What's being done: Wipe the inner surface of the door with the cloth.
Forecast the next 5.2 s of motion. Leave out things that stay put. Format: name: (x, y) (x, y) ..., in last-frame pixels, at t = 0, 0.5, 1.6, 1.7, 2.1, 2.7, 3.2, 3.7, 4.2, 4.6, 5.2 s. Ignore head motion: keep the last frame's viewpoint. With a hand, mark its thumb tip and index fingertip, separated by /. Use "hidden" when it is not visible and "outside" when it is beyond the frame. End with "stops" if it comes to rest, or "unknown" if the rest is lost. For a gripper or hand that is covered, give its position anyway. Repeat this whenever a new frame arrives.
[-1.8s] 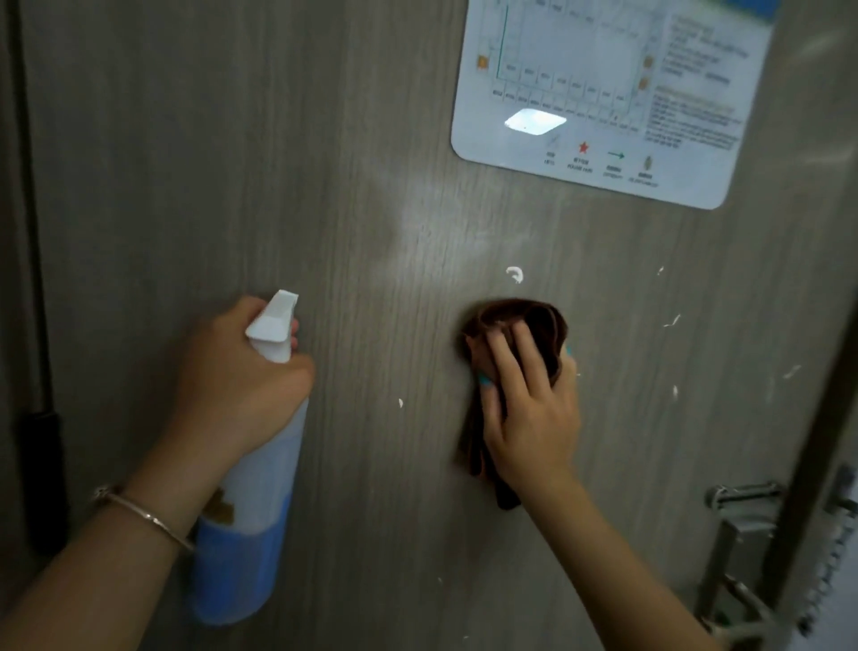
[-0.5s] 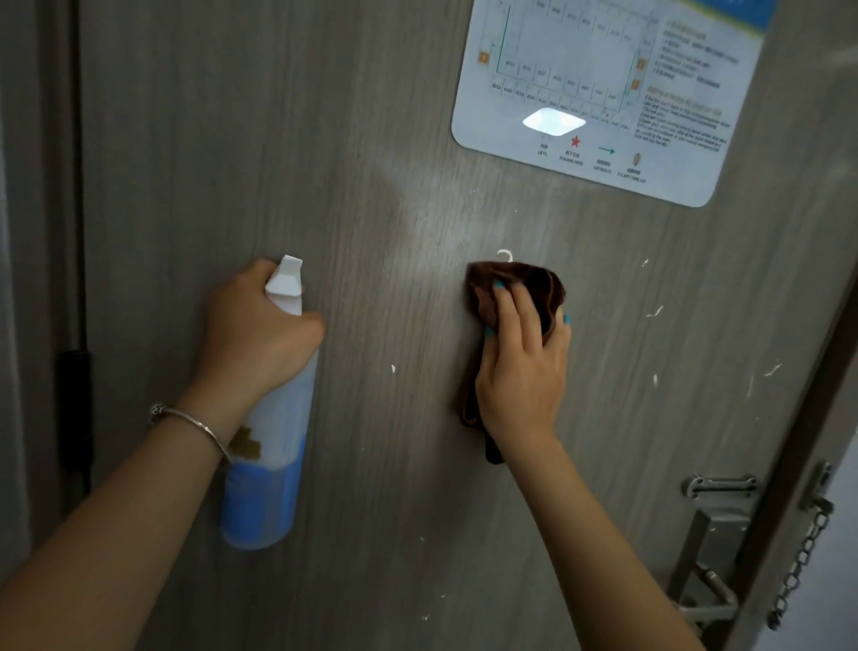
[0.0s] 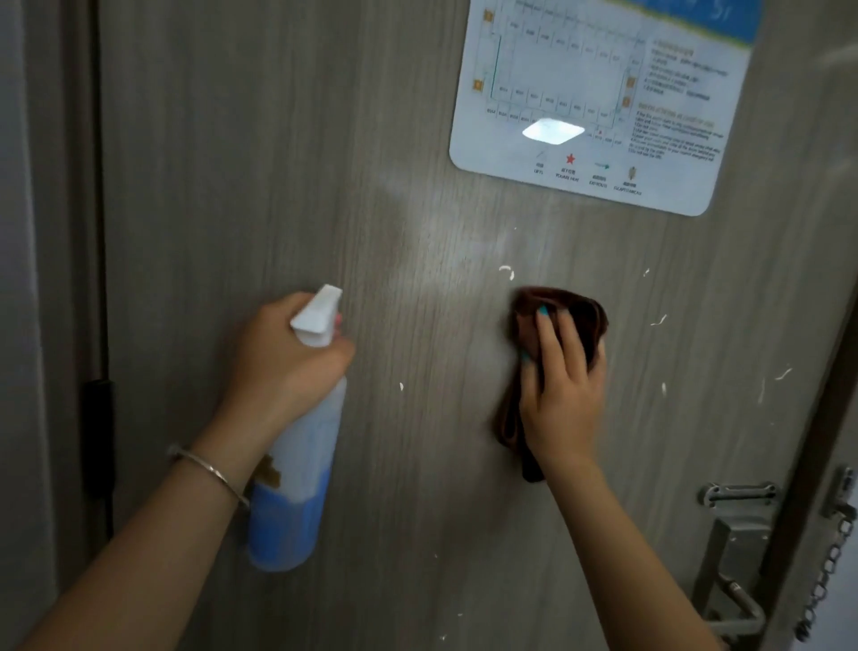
white and blue spray bottle: (300, 438) (493, 445) (477, 428) (467, 431) (372, 423) (320, 410) (331, 410) stops
dark brown cloth: (552, 360) (585, 365) (581, 366) (580, 367) (511, 313) (528, 307) (533, 316) (513, 364) (526, 346) (536, 359) (541, 294)
left hand: (350, 335)/(345, 323) (540, 341)/(528, 324) (495, 342)/(497, 341) (488, 346)/(491, 343) (419, 319)/(431, 303) (351, 307)/(358, 305) (351, 308)/(358, 303) (348, 312)/(356, 305) stops
right hand: (536, 351)/(549, 313) (572, 362)/(588, 327) (565, 364)/(583, 328) (564, 360)/(581, 327) (492, 297)/(494, 257) (520, 291)/(525, 255) (528, 299)/(531, 262) (516, 349)/(512, 309) (525, 332)/(522, 290) (532, 345)/(534, 306) (533, 275)/(535, 240)

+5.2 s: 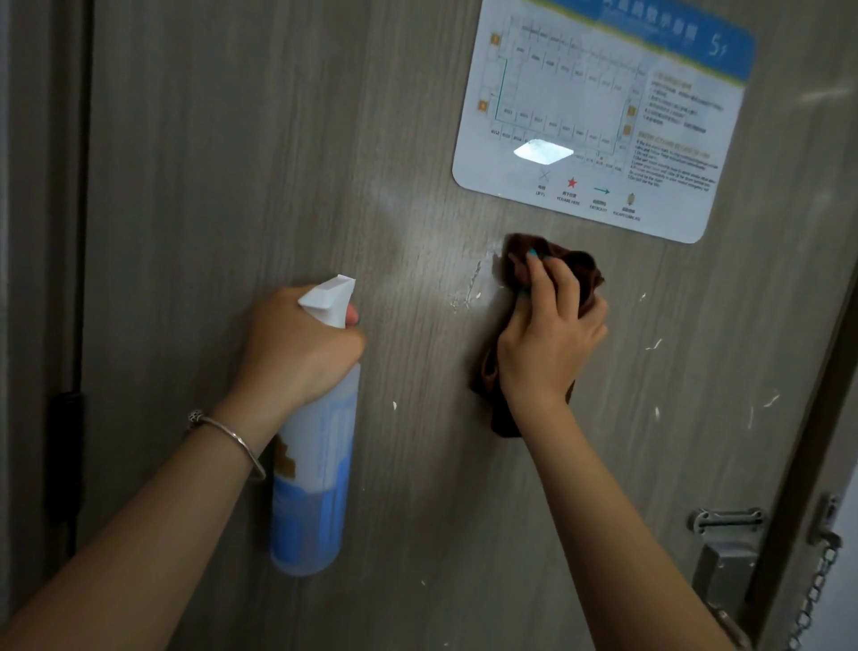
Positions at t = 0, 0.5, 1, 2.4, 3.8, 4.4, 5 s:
white and blue spray bottle: (318, 434) (317, 433) (307, 451) (222, 585) (247, 602) (212, 615) outside
dark brown cloth: (539, 314) (513, 342) (525, 338) (423, 487) (430, 473) (457, 443) (421, 530)
left hand: (346, 330)/(352, 324) (345, 328)/(350, 322) (340, 345)/(341, 350) (257, 457)/(270, 433) (288, 473)/(298, 458) (253, 481)/(264, 461) (267, 520)/(278, 493)
right hand: (532, 294)/(534, 260) (504, 326)/(501, 286) (508, 306)/(525, 270) (411, 471)/(398, 436) (422, 450)/(409, 411) (439, 423)/(450, 384) (406, 521)/(383, 468)

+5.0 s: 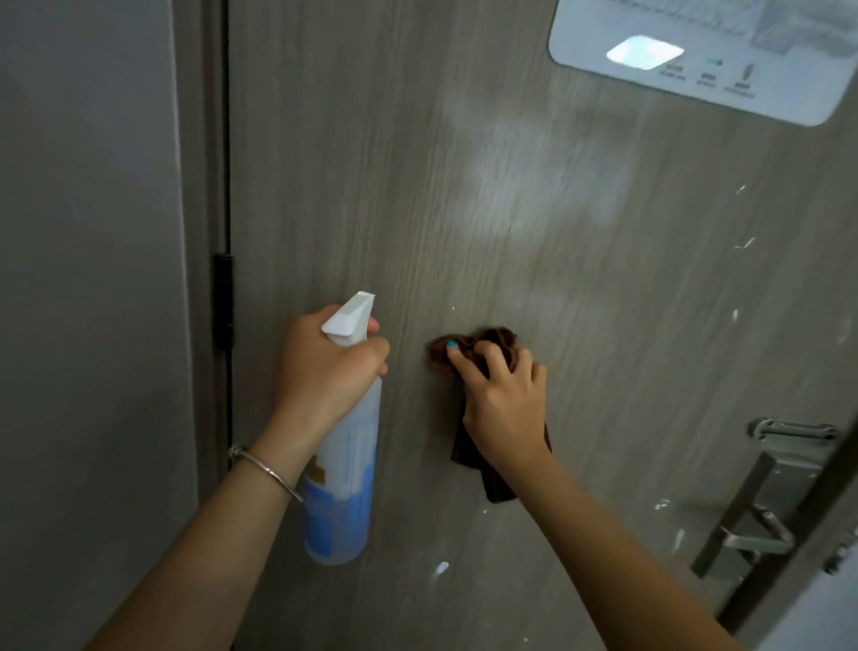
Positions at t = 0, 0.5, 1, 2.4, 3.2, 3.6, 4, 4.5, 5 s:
white and blue spray bottle: (345, 442) (360, 480) (329, 428) (515, 380) (660, 357) (625, 347) (611, 348) (616, 351) (617, 352)
dark brown cloth: (489, 396) (518, 371) (498, 298) (622, 275) (704, 309) (705, 324) (748, 230) (709, 334) (756, 221)
left hand: (378, 349)/(383, 334) (399, 387)/(394, 363) (361, 347)/(363, 326) (519, 264)/(518, 267) (691, 273)/(677, 230) (636, 272)/(672, 195) (627, 266)/(662, 201) (629, 266)/(661, 213) (630, 266)/(661, 216)
right hand: (477, 388)/(459, 343) (517, 339)/(522, 294) (463, 293)/(483, 256) (606, 275)/(603, 238) (681, 310)/(682, 275) (682, 322)/(682, 287) (728, 231)/(727, 190) (688, 333)/(686, 298) (742, 230)/(758, 184)

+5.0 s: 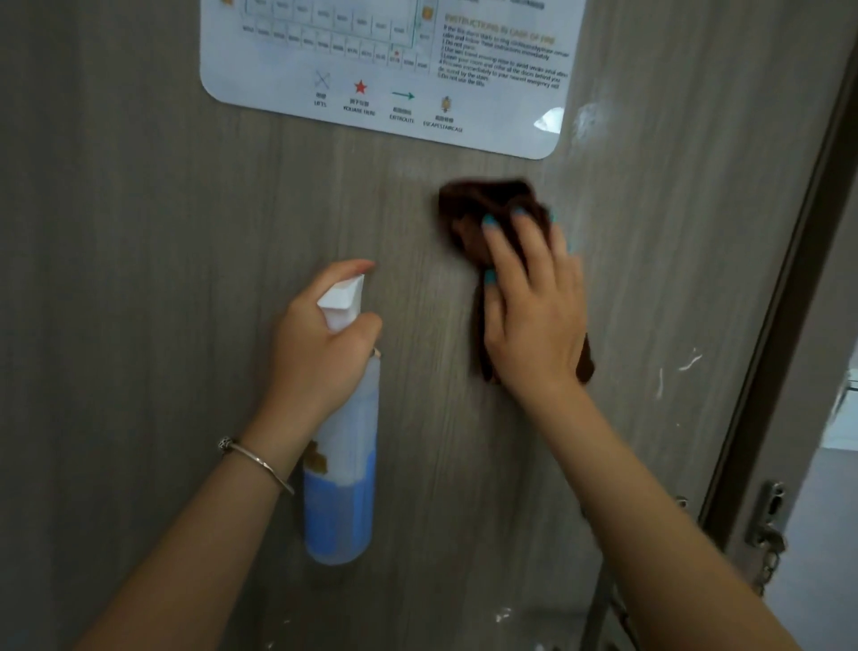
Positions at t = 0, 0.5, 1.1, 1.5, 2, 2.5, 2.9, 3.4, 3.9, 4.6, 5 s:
white and blue spray bottle: (342, 434) (343, 435) (343, 437) (412, 438) (474, 439) (503, 464) (448, 483) (373, 516) outside outside outside
dark brown cloth: (509, 264) (513, 241) (508, 258) (574, 334) (640, 357) (706, 388) (601, 409) (581, 414) (418, 479) (277, 588) (279, 571)
left hand: (364, 324)/(381, 265) (367, 323)/(383, 270) (367, 327)/(381, 272) (436, 333)/(461, 286) (502, 337)/(528, 296) (520, 369)/(545, 327) (472, 386)/(485, 340) (392, 407)/(363, 332) (167, 513)/(150, 469) outside outside
right hand: (499, 275)/(500, 223) (507, 245)/(506, 194) (501, 266)/(500, 213) (566, 337)/(565, 291) (622, 360)/(644, 320) (686, 391)/(707, 355) (600, 408)/(594, 373) (569, 410)/(580, 371) (397, 480)/(420, 437) (247, 596)/(244, 554) (247, 573)/(241, 527)

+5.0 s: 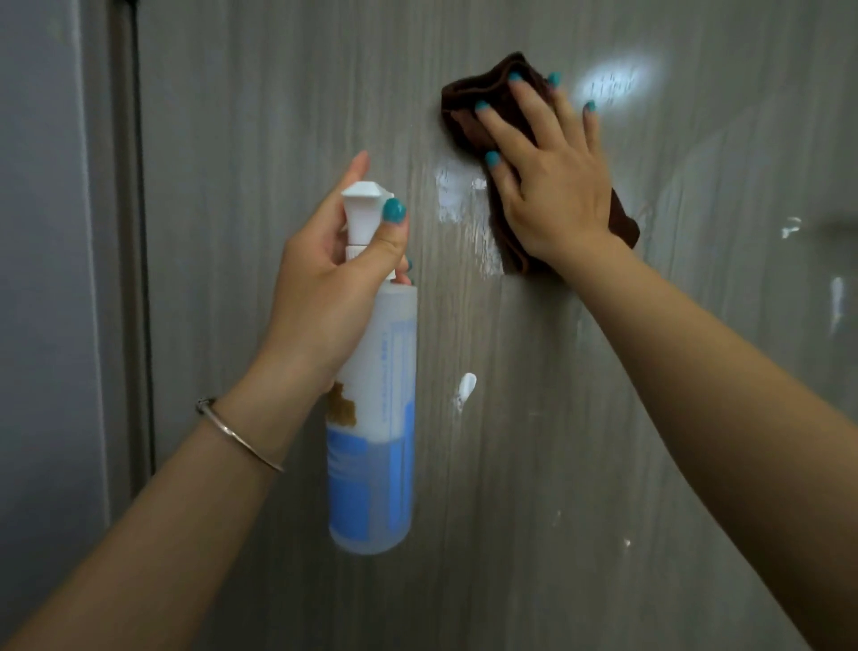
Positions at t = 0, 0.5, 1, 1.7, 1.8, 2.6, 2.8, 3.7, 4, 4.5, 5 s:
white and blue spray bottle: (373, 373) (351, 440) (350, 471) (326, 520) (321, 530) (302, 567) (318, 568) (336, 554) (347, 525) (324, 568) (419, 571)
dark brown cloth: (528, 161) (500, 317) (492, 367) (490, 421) (487, 473) (487, 447) (485, 448) (477, 478) (476, 436) (481, 431) (561, 450)
left hand: (400, 204)/(362, 144) (379, 255)/(350, 186) (382, 288)/(347, 216) (358, 353)/(325, 286) (355, 368)/(324, 293) (335, 401)/(305, 322) (349, 393)/(316, 323) (367, 406)/(339, 341) (373, 382)/(345, 331) (373, 408)/(329, 347) (464, 448)/(439, 452)
right hand: (498, 152)/(489, 102) (475, 308)/(464, 265) (470, 362)/(463, 314) (472, 415)/(463, 368) (469, 462)/(457, 417) (461, 444)/(478, 394) (463, 443)/(471, 402) (458, 456)/(458, 409) (466, 421)/(468, 376) (470, 410)/(472, 364) (553, 434)/(567, 389)

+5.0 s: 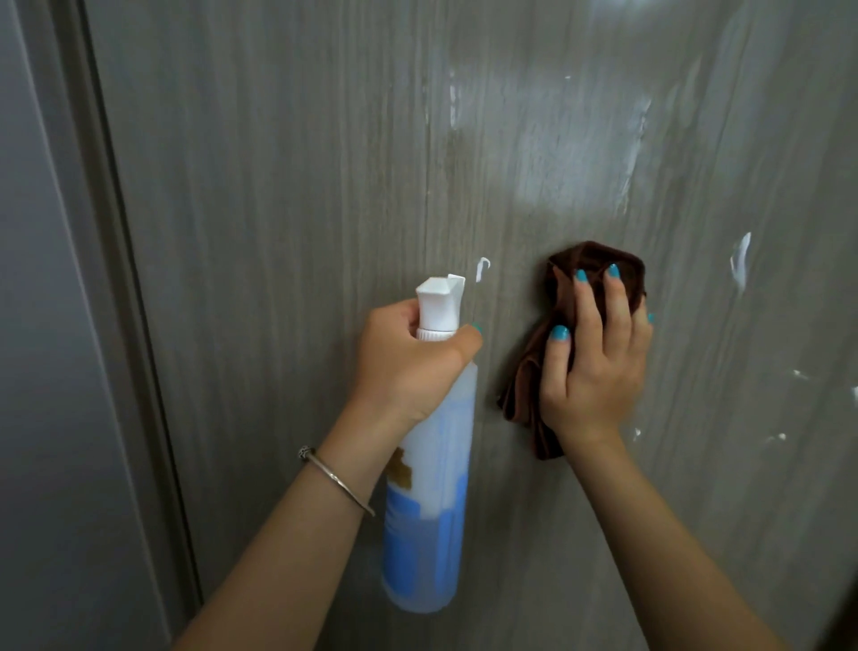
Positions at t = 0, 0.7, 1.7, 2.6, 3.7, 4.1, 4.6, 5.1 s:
white and blue spray bottle: (430, 450) (466, 433) (399, 478) (337, 453) (303, 443) (327, 377) (171, 279) (214, 235)
dark brown cloth: (579, 338) (576, 340) (522, 305) (496, 378) (403, 273) (641, 73) (358, 33) (645, 21)
left hand: (478, 330)/(450, 339) (489, 323)/(499, 307) (440, 329)/(432, 333) (377, 304)/(364, 313) (322, 255)/(336, 289) (330, 171)/(341, 254) (163, 40)/(194, 131) (215, 88)/(203, 81)
right hand: (572, 322)/(590, 275) (570, 322)/(586, 277) (508, 278)/(511, 234) (497, 359)/(491, 315) (363, 262)/(340, 221) (611, 35)/outside outside outside

